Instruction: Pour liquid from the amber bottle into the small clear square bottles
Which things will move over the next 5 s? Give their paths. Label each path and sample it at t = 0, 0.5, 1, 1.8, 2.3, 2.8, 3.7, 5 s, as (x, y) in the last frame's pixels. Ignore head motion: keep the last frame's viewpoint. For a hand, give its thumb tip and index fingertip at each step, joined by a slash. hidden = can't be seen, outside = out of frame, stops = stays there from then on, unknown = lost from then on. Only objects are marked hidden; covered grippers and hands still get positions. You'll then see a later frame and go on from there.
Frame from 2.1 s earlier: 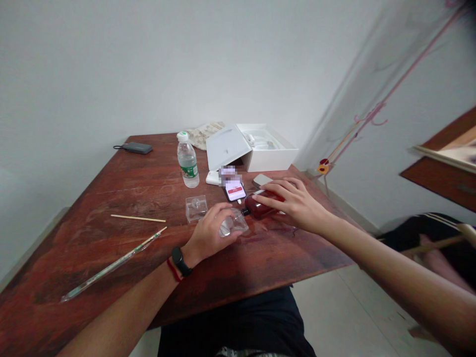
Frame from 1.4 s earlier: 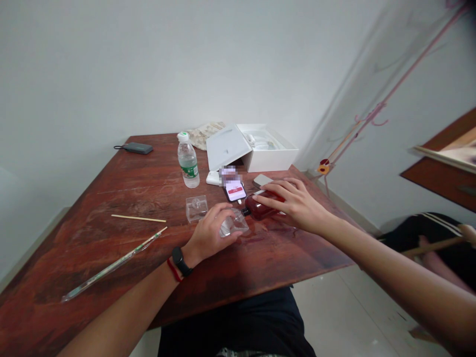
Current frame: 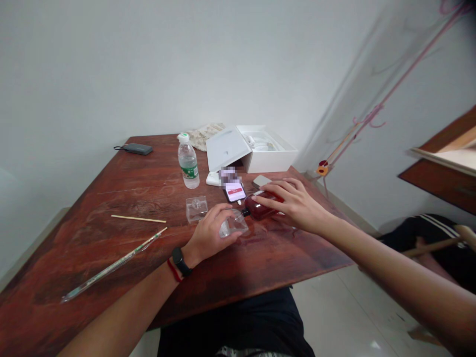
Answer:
left hand: (240, 232)/(236, 219) (239, 232)/(236, 216) (239, 232)/(235, 208) (238, 233)/(233, 207) (238, 233)/(232, 204) (237, 233)/(232, 205) (236, 232)/(235, 209) (236, 233)/(234, 209)

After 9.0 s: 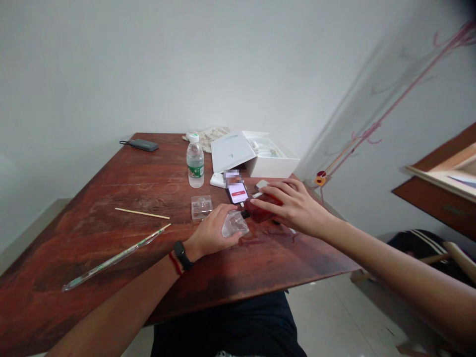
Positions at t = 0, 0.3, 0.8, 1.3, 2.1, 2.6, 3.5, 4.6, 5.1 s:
amber glass bottle: (263, 206) (263, 206) (263, 206) (262, 205) (262, 205) (262, 204) (260, 204) (256, 203) (254, 202)
right hand: (269, 208)/(251, 202) (270, 208)/(251, 202) (269, 208)/(251, 202) (269, 209)/(250, 202) (268, 208)/(249, 202) (269, 208)/(248, 203) (267, 207)/(246, 204) (262, 207)/(241, 205) (262, 206)/(237, 205)

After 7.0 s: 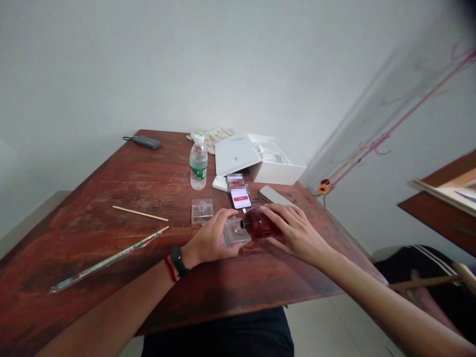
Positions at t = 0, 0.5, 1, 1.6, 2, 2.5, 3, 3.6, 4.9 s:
amber glass bottle: (263, 223) (265, 205) (265, 201) (262, 203) (257, 204) (249, 208) (250, 209) (252, 208) (252, 203)
left hand: (240, 246)/(241, 214) (239, 247)/(240, 215) (236, 247)/(243, 218) (237, 245)/(243, 217) (236, 246)/(244, 218) (238, 255)/(248, 223) (239, 255)/(248, 222) (238, 255)/(247, 223) (246, 249)/(241, 224)
right hand: (266, 234)/(260, 208) (258, 216)/(274, 183) (258, 210)/(266, 189) (253, 213)/(266, 187) (249, 217)/(260, 189) (244, 222)/(250, 194) (248, 224)/(249, 195) (250, 220)/(252, 193) (219, 276)/(207, 249)

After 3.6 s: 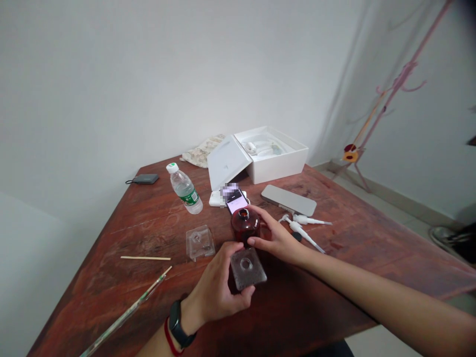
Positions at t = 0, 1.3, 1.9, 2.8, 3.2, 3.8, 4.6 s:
amber glass bottle: (246, 226) (230, 233) stops
left hand: (246, 288)/(243, 247) (247, 284)/(236, 251) (251, 305)/(254, 290) (244, 292)/(211, 233) (263, 305)/(217, 239) (258, 292)/(241, 241) (260, 298)/(233, 245)
right hand: (247, 242)/(244, 207) (207, 342)/(188, 306) (198, 333)/(187, 311) (266, 263)/(256, 254) (268, 297)/(251, 259) (266, 292)/(257, 259) (277, 310)/(246, 248)

